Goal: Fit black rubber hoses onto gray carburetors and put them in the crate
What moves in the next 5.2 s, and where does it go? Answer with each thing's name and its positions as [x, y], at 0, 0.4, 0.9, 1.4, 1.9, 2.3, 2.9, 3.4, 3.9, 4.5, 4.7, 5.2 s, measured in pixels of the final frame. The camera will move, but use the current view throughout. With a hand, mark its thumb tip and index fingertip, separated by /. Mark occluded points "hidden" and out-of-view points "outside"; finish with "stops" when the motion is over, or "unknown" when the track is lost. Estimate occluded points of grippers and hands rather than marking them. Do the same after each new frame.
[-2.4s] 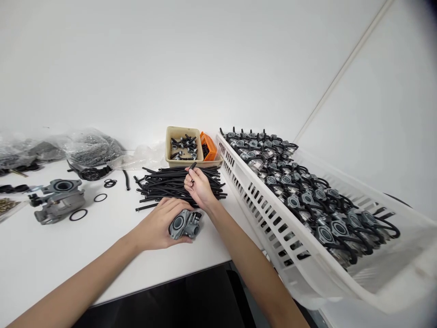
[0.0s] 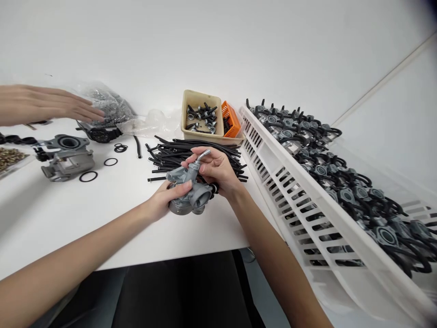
right hand: [194, 168]/[193, 151] [194, 169]/[193, 152] [194, 167]/[192, 151] [195, 171]/[188, 153] [193, 175]/[191, 159] [201, 160]/[188, 160] [197, 164]/[187, 159] [194, 167]/[190, 161] [194, 169]/[191, 163] [191, 170]/[194, 165] [190, 170]/[195, 165] [194, 169]/[192, 161]

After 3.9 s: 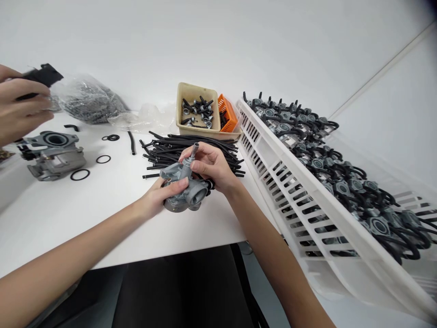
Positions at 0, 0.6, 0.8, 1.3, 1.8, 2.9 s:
right hand: [188, 164]/[185, 158] [185, 166]/[189, 160] [184, 166]/[189, 161] [188, 164]/[186, 156] [194, 158]/[182, 154] [187, 165]/[189, 158]

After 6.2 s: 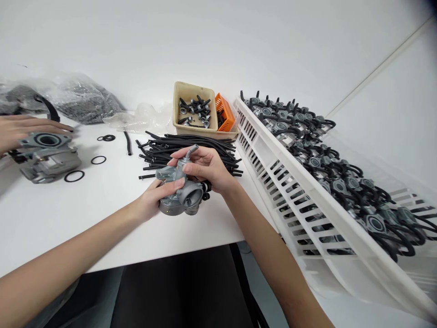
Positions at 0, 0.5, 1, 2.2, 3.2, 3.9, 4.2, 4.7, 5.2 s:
right hand: [182, 169]/[173, 158] [191, 161]/[175, 157] [185, 162]/[178, 158] [178, 172]/[181, 166] [187, 163]/[179, 162] [181, 169]/[189, 162] [178, 171]/[175, 166] [190, 161]/[178, 166] [184, 167]/[189, 166]

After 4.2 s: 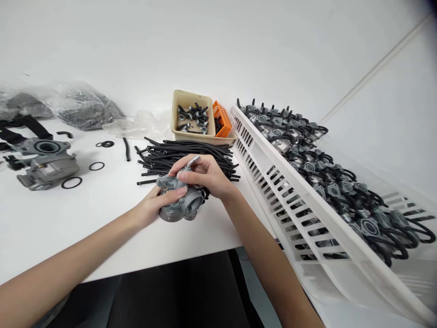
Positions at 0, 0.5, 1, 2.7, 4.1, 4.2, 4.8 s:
right hand: [177, 178]/[173, 173] [188, 168]/[176, 173] [182, 174]/[187, 173] [182, 180]/[178, 173] [180, 178]/[174, 174] [184, 170]/[177, 174] [183, 177]/[185, 170]

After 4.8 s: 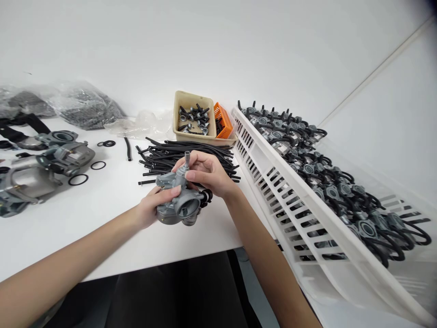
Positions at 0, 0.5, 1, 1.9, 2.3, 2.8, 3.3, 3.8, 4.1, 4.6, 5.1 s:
gray carburetor: [179, 202] [181, 201] [181, 201] [179, 204] [181, 203] [181, 203] [180, 200] [188, 217] [190, 216] [190, 212] [197, 248]
metal cap with bent tube: [186, 164] [187, 167] [189, 167] [188, 167] [190, 170] [189, 170] [188, 168] [206, 190] [208, 194] [207, 191] [221, 250]
left hand: [182, 187]/[193, 190] [184, 190]/[193, 190] [186, 191]/[193, 190] [181, 190]/[194, 191] [185, 193]/[192, 194] [185, 190]/[193, 191] [184, 188]/[191, 190] [199, 215]/[204, 209] [202, 219]/[204, 212] [201, 217]/[201, 208] [202, 278]/[208, 236]
right hand: [185, 177]/[186, 170] [179, 179]/[173, 174] [179, 182]/[175, 179] [184, 179]/[179, 173] [181, 183]/[175, 176] [185, 181]/[178, 176] [185, 180]/[180, 175] [233, 145]/[209, 144] [234, 134]/[227, 141] [237, 133]/[234, 130] [197, 163]/[194, 160]

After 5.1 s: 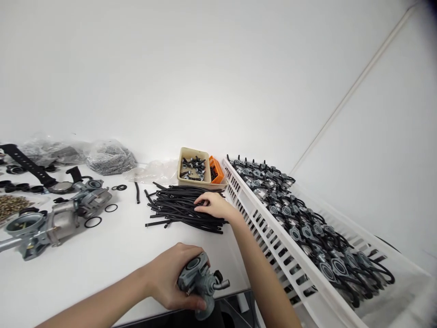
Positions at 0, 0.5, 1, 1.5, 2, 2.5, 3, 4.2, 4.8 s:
gray carburetor: [198, 285] [198, 278] [198, 273] [197, 268] [193, 252] [186, 237] stops
metal cap with bent tube: [218, 286] [217, 280] [213, 272] [213, 268] [203, 232] [191, 208] [191, 209] [193, 215] [194, 216]
short black rubber sleeve: hidden hidden hidden hidden hidden [207, 192] [204, 196] [202, 203] [200, 208]
left hand: [204, 313]/[207, 274] [204, 308]/[205, 271] [201, 300]/[204, 265] [204, 292]/[206, 264] [197, 251]/[198, 241] [190, 222]/[195, 230] [189, 220]/[197, 235] [192, 223]/[193, 237] [196, 224]/[192, 230]
right hand: [197, 206]/[194, 203] [207, 198]/[203, 195] [205, 199]/[200, 198] [206, 201]/[198, 199] [209, 195]/[206, 190] [205, 195]/[207, 193] [202, 199]/[203, 194] [196, 209]/[197, 204] [201, 199]/[197, 205]

